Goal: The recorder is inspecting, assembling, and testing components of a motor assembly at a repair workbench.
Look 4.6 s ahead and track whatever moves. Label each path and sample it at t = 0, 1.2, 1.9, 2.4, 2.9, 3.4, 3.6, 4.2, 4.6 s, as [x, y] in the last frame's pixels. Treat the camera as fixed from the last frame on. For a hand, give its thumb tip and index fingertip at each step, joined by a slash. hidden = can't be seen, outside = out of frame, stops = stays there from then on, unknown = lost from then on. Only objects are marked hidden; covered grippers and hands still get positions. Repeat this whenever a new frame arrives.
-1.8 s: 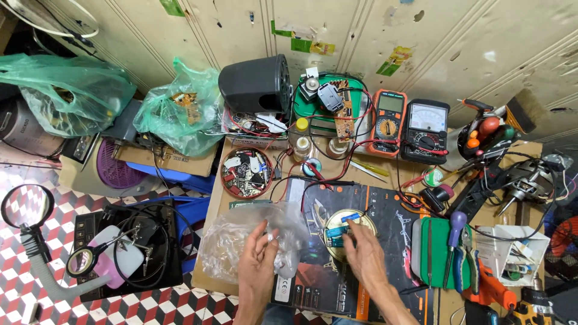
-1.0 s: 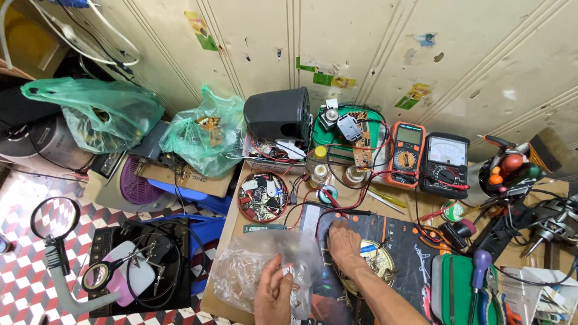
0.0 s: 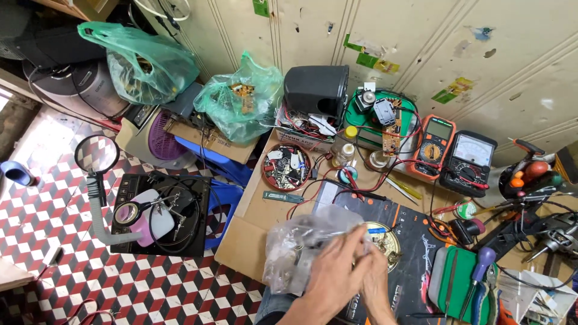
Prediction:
clear plastic bag of metal parts: [307, 246] [312, 242] [347, 244] [336, 239] [340, 240] [326, 238] [330, 239] stops
left hand: [371, 263]/[361, 227] [282, 257]/[278, 260] [304, 260]/[303, 261] [299, 256]/[299, 256] [302, 257]/[299, 258] [273, 244]/[275, 242] [275, 245]/[277, 243] [302, 252]/[301, 251] [301, 251]/[301, 250]
right hand: [357, 244]/[348, 243] [351, 247]/[347, 233] [328, 254]/[325, 245] [320, 226]/[321, 224] [350, 230]/[347, 238] [440, 249]/[435, 252] [395, 244]/[391, 243] [332, 230]/[326, 220] [333, 243]/[329, 239]

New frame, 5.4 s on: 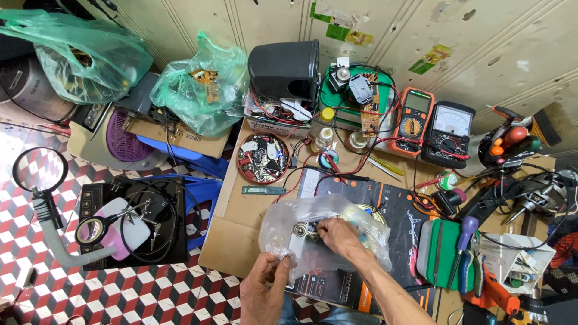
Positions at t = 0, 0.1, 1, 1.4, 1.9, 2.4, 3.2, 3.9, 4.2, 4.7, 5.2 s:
clear plastic bag of metal parts: [321, 235] [318, 235] [320, 233] [286, 243] [278, 237] [276, 238] [305, 235] [296, 250] [307, 247] [307, 247] [311, 254]
long teal battery cell: hidden hidden hidden [352, 225] [352, 225] [352, 225] [376, 227] [254, 162] stops
teal battery cell with dark strip: hidden hidden hidden [364, 241] [364, 241] [370, 236] [360, 231] [270, 162] stops
left hand: [287, 261]/[285, 260] [284, 262]/[283, 262] [271, 248]/[271, 244] [224, 233]/[226, 233] [220, 235]/[223, 233] [220, 241]/[221, 242] [275, 253]/[276, 254] [279, 264]/[267, 264] [258, 248]/[264, 237] [311, 279]/[311, 239] [299, 225]/[310, 231]
right hand: [323, 233]/[318, 232] [315, 232]/[313, 229] [340, 266]/[335, 263] [386, 242]/[385, 237] [362, 249]/[361, 236] [371, 244]/[369, 236] [366, 227]/[365, 225] [309, 214]/[320, 185] [356, 270]/[360, 257] [322, 276]/[322, 265] [332, 256]/[333, 253]

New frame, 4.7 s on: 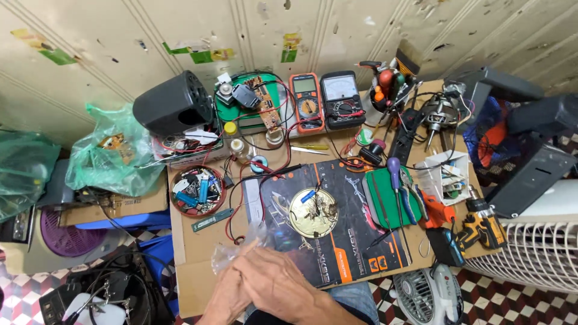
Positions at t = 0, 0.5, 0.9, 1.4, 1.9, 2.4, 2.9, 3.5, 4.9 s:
clear plastic bag of metal parts: [237, 253] [251, 256] [236, 263] [261, 250] stops
left hand: [262, 278]/[250, 243] [234, 236]/[250, 237] [265, 278]/[269, 268] [267, 253]/[257, 242] [262, 254]/[254, 247] stops
right hand: [246, 272]/[241, 263] [264, 249]/[266, 247] [260, 242]/[249, 240] [263, 236]/[252, 244] [329, 224]/[331, 218] [327, 218]/[329, 213] [327, 220]/[329, 222] [317, 216]/[319, 207] [335, 224]/[328, 219]

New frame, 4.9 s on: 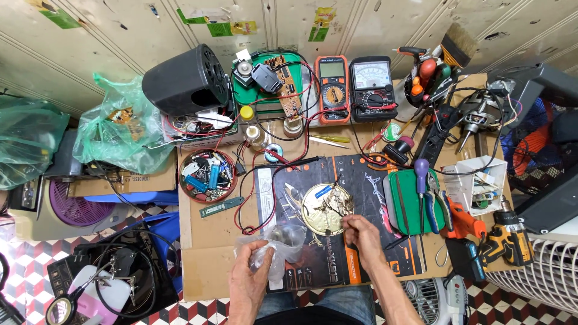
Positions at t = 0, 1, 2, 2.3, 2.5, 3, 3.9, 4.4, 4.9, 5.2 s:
clear plastic bag of metal parts: [274, 248] [272, 254] [232, 285] [244, 270] [251, 269] [258, 262] [263, 238] [250, 216] stops
left hand: [272, 252]/[264, 244] [260, 268]/[258, 251] [203, 303]/[191, 283] [190, 296]/[184, 275] [194, 293]/[192, 277] [210, 282]/[214, 271] [283, 234]/[275, 199] [330, 210]/[334, 200] [309, 201]/[302, 184] [333, 214]/[329, 208]
right hand: [350, 224]/[342, 218] [293, 247]/[291, 248] [232, 267]/[232, 273] [252, 278]/[259, 280] [254, 278]/[260, 279] [232, 182]/[227, 191] [351, 226]/[354, 218] [354, 218]/[355, 215] [348, 213]/[351, 215] [345, 212]/[348, 212]

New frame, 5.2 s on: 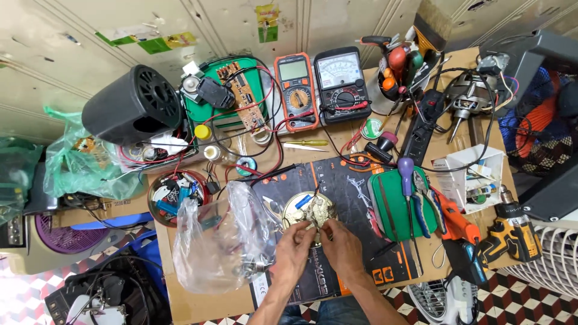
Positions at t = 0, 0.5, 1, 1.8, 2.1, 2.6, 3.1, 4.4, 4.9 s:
left hand: [310, 233]/[307, 225] [294, 229]/[294, 226] [306, 224]/[304, 222] [299, 230]/[296, 218] [296, 232]/[303, 228] [287, 236]/[295, 233] [290, 239]/[296, 238] [286, 239]/[293, 240] [273, 239]/[294, 238]
right hand: [322, 230]/[327, 229] [333, 228]/[335, 225] [323, 232]/[328, 233] [329, 227]/[328, 223] [316, 233]/[310, 229] [302, 241]/[298, 236] [300, 248]/[296, 242] [309, 245]/[304, 239] [309, 246]/[304, 239]

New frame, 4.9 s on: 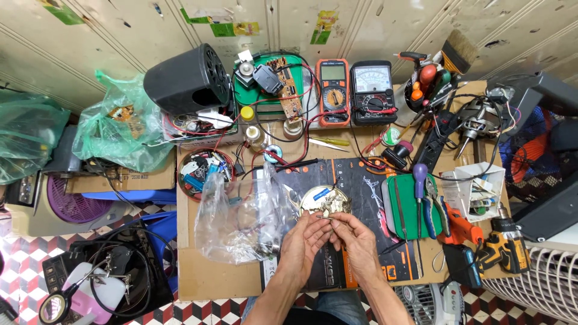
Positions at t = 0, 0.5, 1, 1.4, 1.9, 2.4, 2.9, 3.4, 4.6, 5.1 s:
clear plastic bag of metal parts: [242, 218] [242, 218] [242, 218] [242, 218] [242, 218] [242, 218] [234, 210] [254, 240] [278, 253] [281, 238]
small bright blue battery cell: [322, 193] [322, 193] [322, 193] [323, 193] [189, 186] [204, 175] stops
left hand: [303, 213]/[320, 215] [192, 163]/[191, 158] [310, 194]/[307, 189] [318, 194]/[316, 192] [188, 188]/[175, 184] [276, 227]/[275, 224] [230, 211]/[191, 201] [256, 246]/[247, 242] [284, 262]/[297, 260] [281, 254]/[290, 265]
right hand: [335, 223]/[329, 217] [330, 226]/[328, 218] [348, 206]/[353, 196] [330, 220]/[331, 209] [336, 214]/[340, 205] [350, 223]/[350, 222] [329, 224]/[331, 222] [273, 221]/[270, 221] [298, 237]/[295, 239] [294, 231]/[280, 232]

